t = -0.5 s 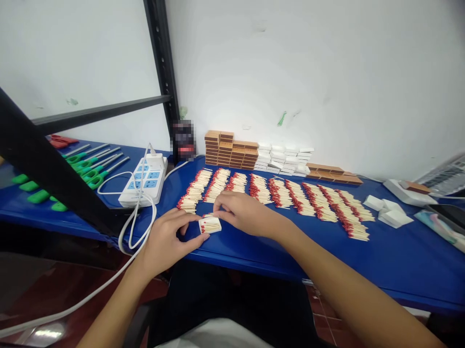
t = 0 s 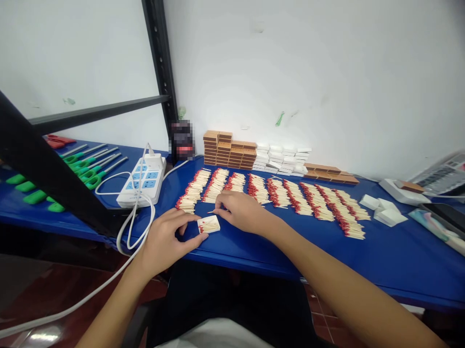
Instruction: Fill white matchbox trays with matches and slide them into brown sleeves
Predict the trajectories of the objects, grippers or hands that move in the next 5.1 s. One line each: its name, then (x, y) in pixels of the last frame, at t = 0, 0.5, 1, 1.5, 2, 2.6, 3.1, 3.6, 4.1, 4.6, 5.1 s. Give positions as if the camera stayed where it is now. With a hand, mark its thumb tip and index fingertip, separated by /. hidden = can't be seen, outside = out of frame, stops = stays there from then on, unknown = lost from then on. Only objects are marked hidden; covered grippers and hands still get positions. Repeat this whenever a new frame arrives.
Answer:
red-tipped match: hidden (209, 207) (208, 207) (209, 210) (206, 223) hidden hidden hidden hidden hidden hidden
right hand: (216, 210)/(219, 212) (213, 206)/(210, 206) (214, 207)/(213, 211) (216, 208)/(217, 211) (205, 225)/(206, 226) (216, 206)/(214, 205) (217, 206)/(218, 209) (216, 209)/(217, 212) (215, 207)/(217, 210) (212, 207)/(212, 209) (214, 207)/(213, 209)

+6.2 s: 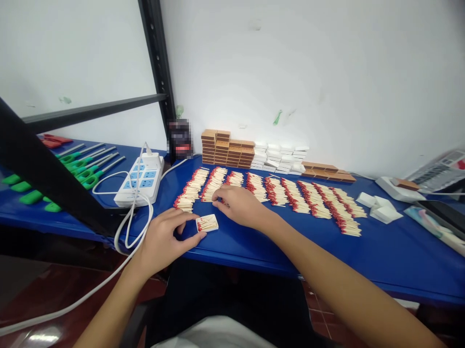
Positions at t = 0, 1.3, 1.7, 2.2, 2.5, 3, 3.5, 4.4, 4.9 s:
red-tipped match: hidden (206, 208) (206, 209) (205, 219) hidden hidden hidden hidden hidden
red-tipped match: hidden (206, 206) (206, 206) (206, 206) (206, 206) (206, 206) (207, 204) (208, 206) (205, 218)
right hand: (216, 201)/(215, 203) (214, 207)/(213, 211) (214, 207)/(214, 211) (212, 219)/(213, 222) (211, 221)/(212, 224) (212, 204)/(213, 205) (214, 202)/(214, 204) (210, 204)/(215, 207) (208, 219)/(214, 220)

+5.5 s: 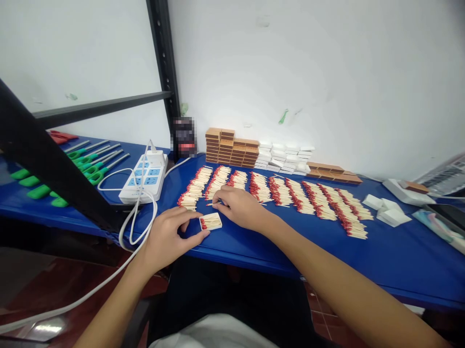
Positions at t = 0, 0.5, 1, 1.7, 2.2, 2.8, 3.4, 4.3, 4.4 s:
red-tipped match: (210, 205) (207, 218) hidden hidden hidden hidden hidden hidden hidden
small bunch of matches: hidden hidden hidden (210, 203) (211, 204) (212, 208) (212, 207) (209, 215) (207, 219)
right hand: (215, 204)/(215, 207) (212, 215)/(214, 219) (216, 204)/(214, 204) (216, 202)/(214, 205) (214, 203)/(216, 206) (217, 205)/(218, 208) (214, 205)/(216, 207) (213, 212)/(215, 215) (211, 215)/(214, 219)

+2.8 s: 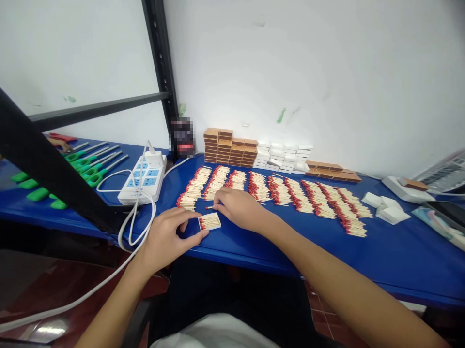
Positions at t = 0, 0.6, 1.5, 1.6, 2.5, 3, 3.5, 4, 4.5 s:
small bunch of matches: (211, 208) (210, 207) (208, 215) (205, 219) hidden hidden hidden hidden hidden
right hand: (215, 205)/(217, 208) (212, 205)/(214, 207) (211, 212)/(214, 215) (210, 215)/(212, 219) (212, 214)/(215, 218) (214, 213)/(217, 216) (214, 198)/(210, 199) (215, 202)/(215, 205) (211, 201)/(214, 202)

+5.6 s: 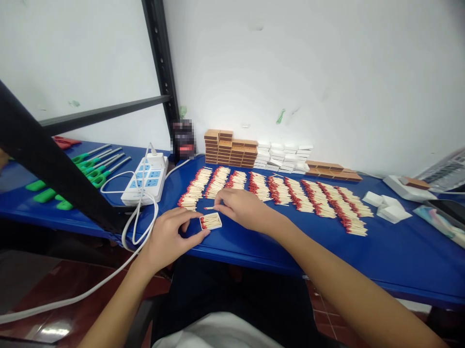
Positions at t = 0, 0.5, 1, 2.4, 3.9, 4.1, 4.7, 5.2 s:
small bunch of matches: (210, 208) (208, 217) hidden hidden hidden hidden hidden hidden
right hand: (215, 205)/(218, 209) (212, 216)/(215, 219) (217, 203)/(214, 203) (213, 215)/(217, 218) (216, 202)/(218, 204) (215, 210)/(219, 213) (217, 200)/(215, 201) (217, 200)/(217, 204)

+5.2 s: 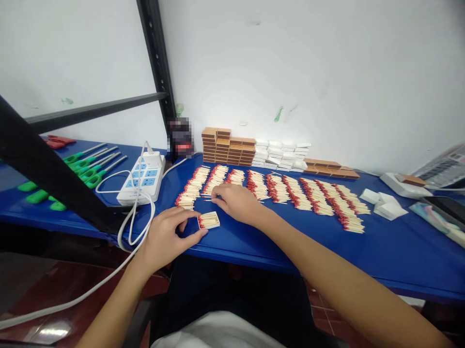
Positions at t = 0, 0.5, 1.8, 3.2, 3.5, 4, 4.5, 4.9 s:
small bunch of matches: (208, 200) (208, 202) (205, 217) hidden hidden hidden hidden hidden
right hand: (215, 199)/(215, 203) (214, 200)/(217, 204) (210, 218)/(212, 219) (210, 216)/(218, 218) (209, 217)/(220, 220) (209, 218)/(216, 221) (210, 215)/(212, 214) (205, 213)/(208, 211)

